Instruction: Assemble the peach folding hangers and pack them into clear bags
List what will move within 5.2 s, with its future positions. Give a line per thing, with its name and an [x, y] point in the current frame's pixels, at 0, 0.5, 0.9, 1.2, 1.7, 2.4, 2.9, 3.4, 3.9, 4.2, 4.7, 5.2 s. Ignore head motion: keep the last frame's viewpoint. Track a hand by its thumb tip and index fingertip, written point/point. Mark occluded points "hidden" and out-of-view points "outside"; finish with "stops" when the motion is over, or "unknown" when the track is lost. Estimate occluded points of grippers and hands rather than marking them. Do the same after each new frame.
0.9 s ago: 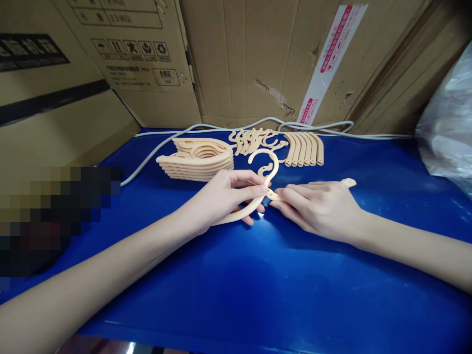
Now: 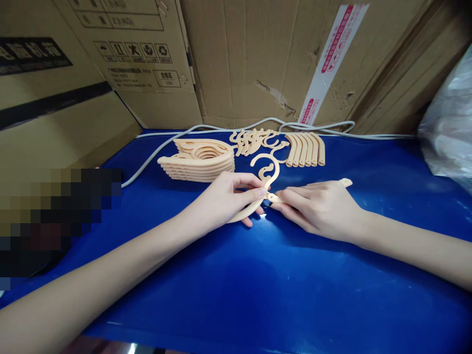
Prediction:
peach folding hanger with hook: [263, 193] [265, 193] [266, 193] [264, 195] [262, 188] [283, 205] [293, 196] [299, 189] [299, 189] [297, 192] [289, 193] [292, 190]
peach curved hanger arm: [308, 188] [306, 188] [301, 188] [291, 195] [288, 178] [278, 175] [286, 164] [294, 166] [293, 166] [291, 172] [283, 176] [291, 176]
small peach hanger extension piece: [265, 170] [265, 170] [265, 170] [265, 170] [265, 170] [265, 170] [265, 170] [265, 174] [253, 185] [247, 191] [249, 192] [254, 180]
left hand: [270, 193]/[272, 198] [268, 195]/[276, 200] [269, 195]/[273, 205] [265, 204]/[266, 200] [264, 194]/[264, 191] [277, 232]/[274, 219] [277, 236]/[287, 219] [278, 212]/[280, 200] [268, 191]/[264, 185] [254, 191]/[244, 183] [247, 193]/[241, 193] [255, 183]/[245, 192]
right hand: [276, 206]/[282, 206] [275, 208]/[281, 207] [274, 208]/[279, 208] [271, 204]/[288, 199] [283, 194]/[290, 188] [283, 189]/[276, 191] [291, 178]/[287, 172] [293, 170]/[287, 166] [292, 170]/[288, 166] [291, 174]/[284, 172] [277, 196]/[281, 195] [273, 230]/[280, 220]

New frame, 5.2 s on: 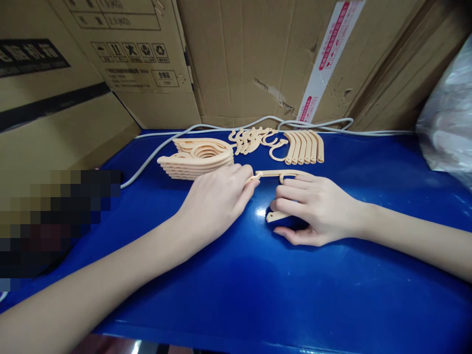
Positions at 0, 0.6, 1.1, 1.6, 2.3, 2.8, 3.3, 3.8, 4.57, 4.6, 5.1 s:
peach folding hanger with hook: [291, 187] [301, 182] [296, 182] [296, 177] [297, 177] [297, 177] [295, 180] stops
peach curved hanger arm: [290, 173] [304, 165] [297, 164] [296, 159] [296, 158] [298, 159] [294, 166] stops
small peach hanger extension piece: [254, 178] [258, 169] [255, 177] [254, 186] [257, 194] [260, 193] [262, 198] [259, 199] [256, 201] stops
left hand: [255, 180]/[245, 190] [258, 173]/[245, 190] [255, 183]/[240, 197] [253, 188]/[241, 203] [262, 208]/[244, 208] [262, 200]/[246, 202] [253, 195]/[242, 202] [263, 203]/[245, 202] [261, 205]/[244, 203] stops
right hand: [274, 227]/[280, 217] [275, 218]/[278, 211] [274, 212]/[265, 202] [275, 203]/[275, 198] [275, 202]/[272, 197] [276, 201]/[273, 196] [275, 203]/[274, 201] [275, 205]/[270, 202] stops

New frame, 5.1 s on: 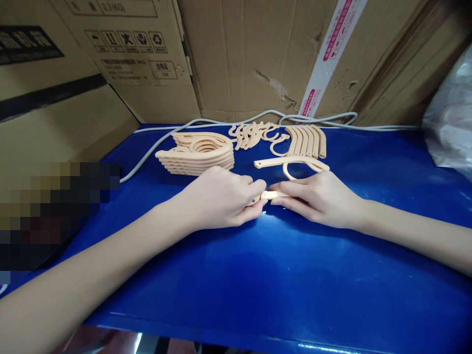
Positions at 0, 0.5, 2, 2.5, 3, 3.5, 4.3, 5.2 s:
peach folding hanger with hook: [294, 177] [296, 171] [289, 197] [286, 194] [288, 188] [288, 187] [292, 211] [260, 211]
peach curved hanger arm: [294, 159] [295, 152] [279, 160] [281, 153] [281, 155] [288, 171] [295, 198] [272, 225]
small peach hanger extension piece: [257, 199] [255, 197] [262, 231] [267, 225] [267, 216] [272, 194] [267, 196] [269, 186]
left hand: [259, 201]/[243, 202] [258, 197]/[243, 202] [260, 210]/[269, 213] [273, 203]/[269, 195] [273, 233]/[268, 218] [265, 196]/[262, 196] [271, 204]/[256, 195] [256, 193]/[258, 189]
right hand: [277, 200]/[270, 197] [281, 191]/[273, 179] [290, 170]/[274, 170] [291, 169]/[275, 166] [292, 168]/[277, 168] [294, 179]/[290, 174] [300, 170]/[284, 186] [289, 191]/[300, 208]

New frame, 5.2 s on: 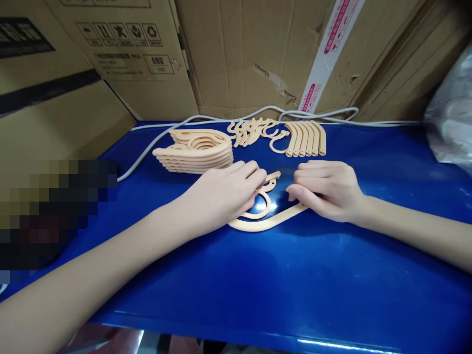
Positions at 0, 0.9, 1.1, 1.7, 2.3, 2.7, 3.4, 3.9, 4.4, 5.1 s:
peach folding hanger with hook: [260, 208] [265, 212] [266, 213] [266, 212] [259, 209] [259, 207] [267, 206] [270, 207] [275, 208] [276, 205]
peach curved hanger arm: [271, 222] [276, 224] [276, 224] [276, 225] [268, 221] [267, 218] [272, 215] [279, 219] [283, 220] [284, 216]
small peach hanger extension piece: hidden hidden [242, 131] [243, 133] [326, 177] [310, 191] [311, 207] [323, 201] [324, 202] [322, 207]
left hand: [256, 191]/[257, 186] [255, 194]/[267, 188] [254, 193]/[264, 190] [255, 195]/[262, 191] [240, 192]/[258, 191] [247, 190]/[260, 189] [285, 226]/[278, 207] [285, 227]/[273, 223] [295, 228]/[282, 224] [296, 223]/[283, 220]
right hand: [288, 188]/[300, 205] [248, 138]/[241, 126] [246, 139]/[241, 138] [247, 129]/[240, 135] [352, 177]/[367, 173] [325, 191]/[320, 186] [315, 215]/[308, 209] [323, 210]/[322, 206] [328, 206]/[322, 218] [322, 216]/[327, 234]

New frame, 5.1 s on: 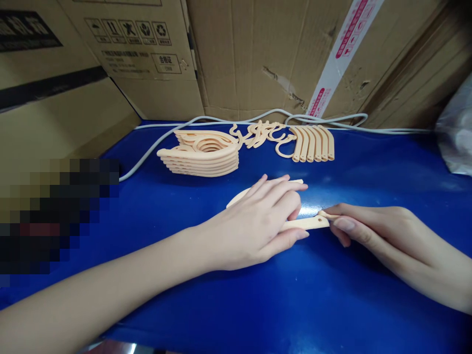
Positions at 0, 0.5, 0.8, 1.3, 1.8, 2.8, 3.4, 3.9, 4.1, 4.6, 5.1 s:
peach folding hanger with hook: [284, 212] [283, 213] [281, 212] [282, 211] [281, 210] [279, 211] [279, 213] [281, 216] [279, 223] [273, 215] [275, 207]
peach curved hanger arm: [292, 225] [295, 225] [295, 224] [300, 221] [298, 222] [298, 222] [298, 224] [301, 228] [295, 240] [306, 245] [302, 226]
small peach hanger extension piece: hidden hidden hidden [290, 194] [289, 196] [289, 196] [289, 198] [291, 200] [288, 188] [278, 166] [277, 162]
small peach hanger extension piece: [333, 217] [339, 219] [336, 219] [339, 217] [333, 221] [337, 229] [337, 231] [339, 237] [346, 248] [357, 244] [330, 198]
left hand: [306, 234]/[291, 229] [309, 236]/[295, 232] [305, 236]/[294, 232] [307, 232]/[294, 230] [303, 233]/[291, 229] [302, 233]/[296, 228] [302, 233]/[295, 229] [306, 239]/[295, 235] [306, 229]/[289, 219] [272, 207]/[289, 182] [274, 202]/[289, 177]
right hand: [334, 227]/[339, 246] [327, 236]/[309, 232] [325, 232]/[306, 228] [324, 231]/[303, 227] [327, 230]/[310, 221] [325, 227]/[309, 213] [322, 228]/[309, 214] [324, 232]/[314, 226] [323, 245]/[314, 235] [327, 256]/[316, 231] [321, 230]/[313, 198]

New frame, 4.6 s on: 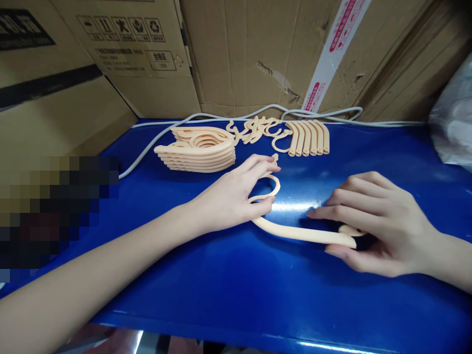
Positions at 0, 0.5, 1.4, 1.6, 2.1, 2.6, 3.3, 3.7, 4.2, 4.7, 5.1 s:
peach folding hanger with hook: [270, 207] [271, 200] [271, 206] [272, 206] [272, 203] [275, 204] [282, 206] [279, 205] [278, 199] [196, 125] [197, 131]
peach curved hanger arm: [301, 234] [298, 216] [295, 231] [294, 231] [290, 220] [291, 216] [283, 185] [287, 186] [286, 178] [200, 106] [201, 118]
small peach hanger extension piece: [274, 159] [273, 156] [275, 158] [277, 159] [272, 178] [271, 167] [263, 208] [261, 209] [258, 206] [171, 128] [176, 135]
small peach hanger extension piece: [350, 231] [324, 189] [301, 218] [295, 220] [293, 199] [293, 191] [282, 190] [276, 190] [276, 182] [187, 112] [189, 122]
left hand: [269, 199]/[285, 175] [270, 195]/[285, 170] [272, 198]/[286, 172] [273, 199]/[288, 173] [285, 213]/[288, 176] [262, 190]/[285, 180] [270, 220]/[293, 175] [285, 241]/[288, 164] [270, 234]/[291, 157] [190, 131]/[202, 84] [193, 138]/[208, 103]
right hand: [321, 244]/[311, 221] [316, 220]/[308, 190] [318, 238]/[296, 219] [317, 240]/[294, 226] [318, 215]/[289, 214] [311, 198]/[289, 194] [295, 247]/[277, 187] [295, 237]/[288, 178] [319, 197]/[305, 170] [304, 209]/[289, 193] [305, 209]/[288, 192]

